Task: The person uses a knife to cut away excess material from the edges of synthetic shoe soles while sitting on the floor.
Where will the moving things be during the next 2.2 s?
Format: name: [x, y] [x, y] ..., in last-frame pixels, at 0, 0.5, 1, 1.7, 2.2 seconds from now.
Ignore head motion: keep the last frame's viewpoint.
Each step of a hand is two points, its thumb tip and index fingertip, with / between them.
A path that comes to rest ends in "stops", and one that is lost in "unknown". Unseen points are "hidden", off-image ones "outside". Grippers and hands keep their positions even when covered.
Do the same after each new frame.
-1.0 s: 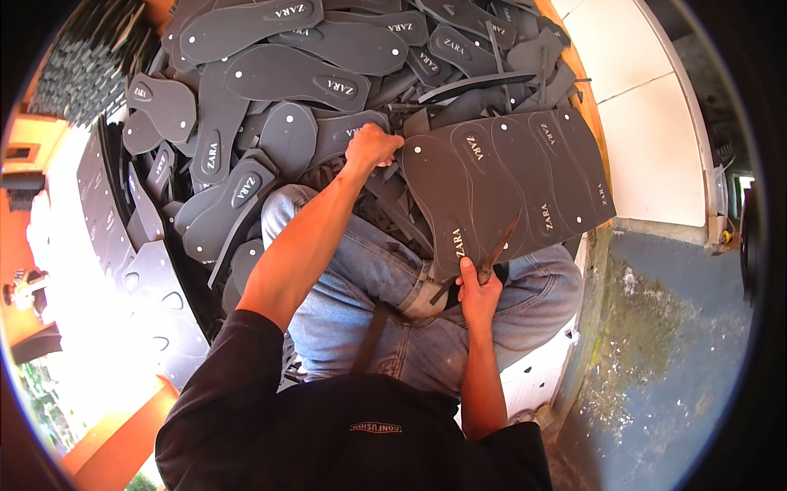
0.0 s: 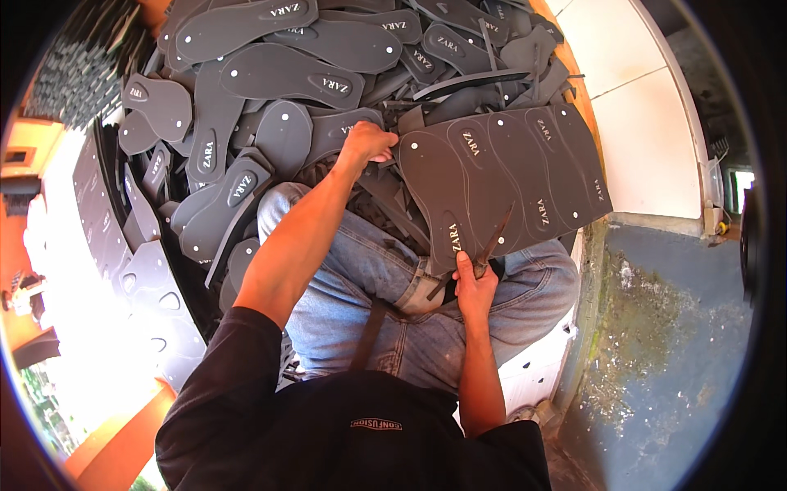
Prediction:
dark grey ZARA sole sheet: [503, 178] [504, 177] [502, 176] [507, 177] [486, 174]
left hand: [395, 138]/[390, 145] [395, 140]/[385, 138] [395, 158]/[387, 144] [402, 162]/[381, 141] [356, 129]/[354, 116]

